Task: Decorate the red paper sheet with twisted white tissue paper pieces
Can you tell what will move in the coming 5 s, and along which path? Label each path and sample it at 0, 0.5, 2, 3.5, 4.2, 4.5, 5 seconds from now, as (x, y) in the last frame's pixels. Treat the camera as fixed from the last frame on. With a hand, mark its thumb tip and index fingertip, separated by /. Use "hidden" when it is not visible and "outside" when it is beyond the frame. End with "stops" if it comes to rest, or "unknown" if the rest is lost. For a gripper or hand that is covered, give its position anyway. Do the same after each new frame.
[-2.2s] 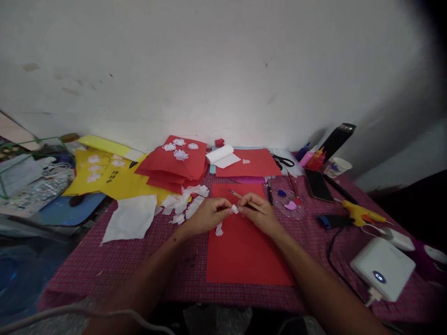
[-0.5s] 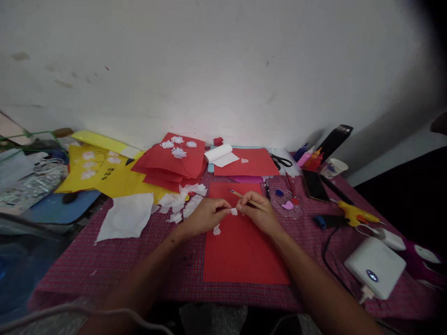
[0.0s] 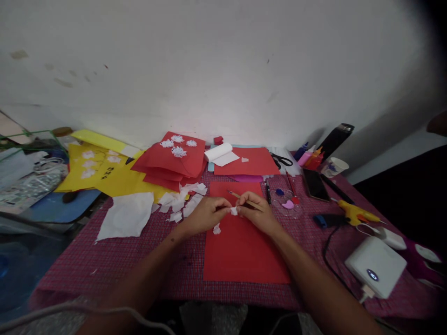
wooden-handled craft tool: (244, 201) (249, 199) (244, 200) (253, 195) (235, 217) (248, 198) (244, 202)
small white tissue piece: (234, 211) (235, 204) (232, 206) (229, 203) (216, 187) (214, 188) (220, 195)
small white tissue piece: hidden hidden hidden (237, 202) (221, 240) stops
left hand: (230, 210)/(234, 213) (232, 215)/(235, 214) (231, 213)/(233, 215) (227, 206)/(227, 211) (215, 192)/(214, 197) (214, 193)/(213, 198) (218, 199)/(217, 202)
right hand: (237, 208)/(242, 206) (240, 203)/(246, 203) (237, 207)/(240, 206) (244, 199)/(251, 199) (230, 230)/(233, 225) (244, 198)/(239, 195) (246, 201)/(237, 199)

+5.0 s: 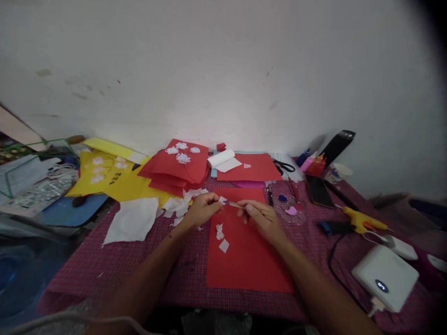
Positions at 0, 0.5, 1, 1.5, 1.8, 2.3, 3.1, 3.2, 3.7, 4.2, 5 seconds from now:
wooden-handled craft tool: (247, 207) (247, 207) (252, 204) (252, 205) (250, 203) (252, 202) (251, 202) (251, 202) (258, 199) (254, 201) (236, 226)
small white tissue piece: (223, 200) (222, 202) (226, 203) (228, 206) (228, 206) (231, 208) (229, 208) (229, 209) (219, 229) stops
left hand: (221, 204)/(220, 208) (223, 205)/(222, 209) (225, 208)/(224, 211) (228, 205)/(227, 209) (228, 207)/(228, 208) (229, 210)/(230, 210) (230, 211)/(231, 208) (229, 210)/(230, 208) (220, 221)/(224, 222) (203, 201)/(205, 201) (219, 228)/(219, 231)
right hand: (249, 207)/(239, 204) (248, 207)/(239, 205) (253, 200)/(244, 202) (253, 200)/(245, 203) (248, 203)/(243, 203) (248, 203)/(245, 202) (249, 200)/(245, 203) (249, 200)/(245, 204) (257, 196)/(254, 201) (252, 198)/(251, 205) (232, 227)/(236, 237)

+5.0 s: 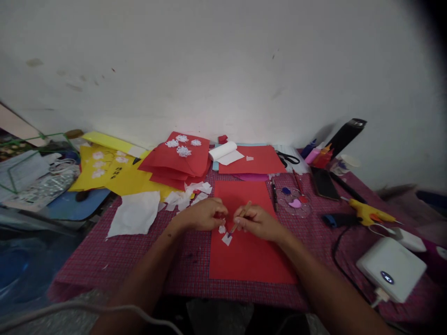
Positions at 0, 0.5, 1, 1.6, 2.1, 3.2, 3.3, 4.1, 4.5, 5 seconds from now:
wooden-handled craft tool: (240, 220) (250, 208) (254, 200) (254, 199) stops
small white tissue piece: (227, 239) (230, 227) (229, 210) (230, 210) (231, 206) (228, 200) (228, 200) (232, 206) stops
left hand: (222, 222)/(222, 224) (223, 223)/(228, 225) (230, 213)/(224, 222) (228, 213)/(226, 221) (230, 209)/(226, 216) (229, 201)/(226, 199) (229, 201)/(225, 199) (231, 208)/(235, 206) stops
right hand: (235, 221)/(240, 230) (248, 205)/(248, 215) (253, 196)/(250, 205) (252, 197)/(248, 206) (254, 192)/(250, 198) (252, 194)/(249, 195) (251, 195)/(249, 195) (249, 198)/(247, 203) (249, 197)/(246, 201) (252, 194)/(249, 197)

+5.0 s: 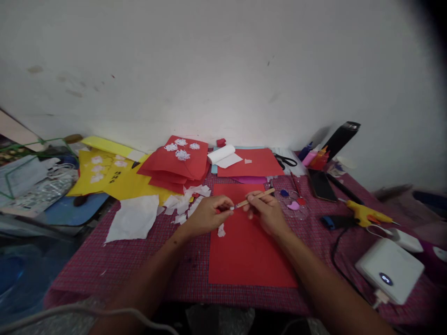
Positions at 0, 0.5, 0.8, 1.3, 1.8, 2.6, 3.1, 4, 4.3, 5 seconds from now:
wooden-handled craft tool: (253, 198) (253, 200) (253, 201) (260, 197) (249, 212) (249, 210) (249, 210) (250, 200) (255, 198) (256, 200)
small white tissue piece: (231, 208) (230, 208) (228, 221) (223, 245) stops
small white tissue piece: hidden hidden hidden hidden hidden hidden hidden (217, 198) (224, 202) (226, 207)
left hand: (231, 211)/(233, 210) (230, 211)/(233, 209) (229, 211)/(230, 213) (223, 226)/(228, 228) (201, 195)/(203, 194) (202, 201)/(200, 205) (205, 207)/(204, 209) (215, 196)/(214, 201) (223, 202)/(222, 204) (224, 207)/(224, 206)
right hand: (250, 197)/(247, 199) (249, 198)/(246, 200) (250, 198)/(247, 200) (257, 194)/(258, 198) (243, 213)/(246, 220) (243, 209)/(243, 213) (242, 209)/(243, 213) (249, 200)/(245, 201) (253, 197)/(248, 197) (253, 199)/(248, 201)

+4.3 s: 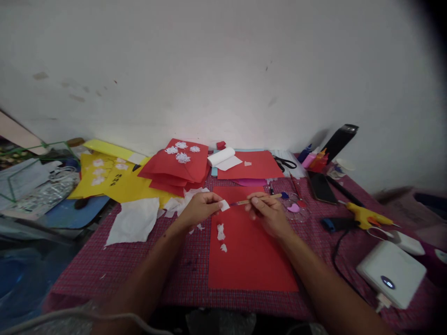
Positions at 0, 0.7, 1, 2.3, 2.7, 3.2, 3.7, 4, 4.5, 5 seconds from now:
small white tissue piece: (224, 205) (226, 210) (228, 209) (230, 211) (231, 213) (231, 214) (230, 213) (227, 212) (211, 268) (211, 268)
left hand: (222, 204)/(222, 206) (224, 209)/(224, 209) (224, 210)/(227, 208) (230, 212)/(233, 213) (233, 214)/(237, 218) (230, 216)/(233, 221) (230, 214)/(232, 219) (225, 215)/(228, 218) (212, 204)/(217, 204) (196, 204)/(202, 204)
right hand: (253, 199)/(248, 200) (252, 201)/(248, 203) (250, 200)/(245, 202) (246, 204)/(243, 209) (247, 205)/(244, 205) (245, 204)/(244, 210) (248, 202)/(246, 209) (258, 195)/(256, 201) (255, 197)/(254, 204) (252, 199)/(250, 202)

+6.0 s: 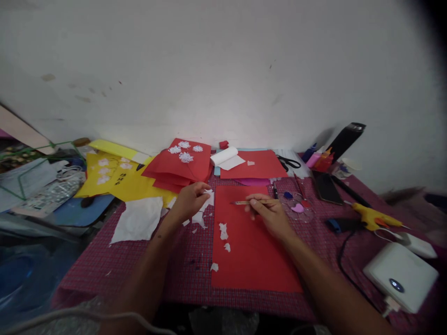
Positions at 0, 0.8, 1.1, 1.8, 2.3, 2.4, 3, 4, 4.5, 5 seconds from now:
small white tissue piece: (208, 192) (239, 208) (238, 210) (238, 216) (239, 214) (239, 214) (238, 211) (235, 208) (236, 210) (237, 213)
left hand: (208, 196)/(211, 190) (238, 214)/(239, 203) (237, 211)/(237, 211) (234, 215)/(237, 217) (235, 215)/(239, 216) (235, 214)/(239, 216) (236, 208)/(235, 213) (234, 208)/(234, 202) (237, 212)/(236, 205) (237, 213)/(236, 205)
right hand: (252, 200)/(247, 200) (247, 210)/(249, 206) (246, 210)/(248, 207) (245, 213)/(248, 210) (245, 212)/(248, 209) (245, 212)/(248, 209) (244, 211)/(249, 208) (242, 214)/(241, 212) stops

